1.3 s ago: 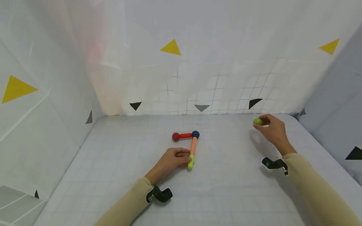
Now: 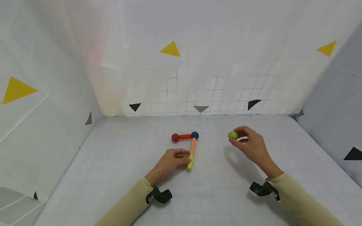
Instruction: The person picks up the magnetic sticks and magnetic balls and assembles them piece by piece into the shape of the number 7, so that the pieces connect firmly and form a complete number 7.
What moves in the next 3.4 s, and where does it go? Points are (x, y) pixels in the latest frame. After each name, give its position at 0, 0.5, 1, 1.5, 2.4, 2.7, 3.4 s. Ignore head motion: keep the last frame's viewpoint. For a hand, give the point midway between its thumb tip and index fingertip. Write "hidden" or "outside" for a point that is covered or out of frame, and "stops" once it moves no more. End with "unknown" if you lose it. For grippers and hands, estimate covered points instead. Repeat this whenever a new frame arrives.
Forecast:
green magnetic ball: (232, 136) (227, 141) (219, 145) (212, 149) (202, 160) (199, 164) (191, 171)
right hand: (236, 136) (229, 141) (222, 146) (214, 150) (204, 161) (202, 165) (193, 174)

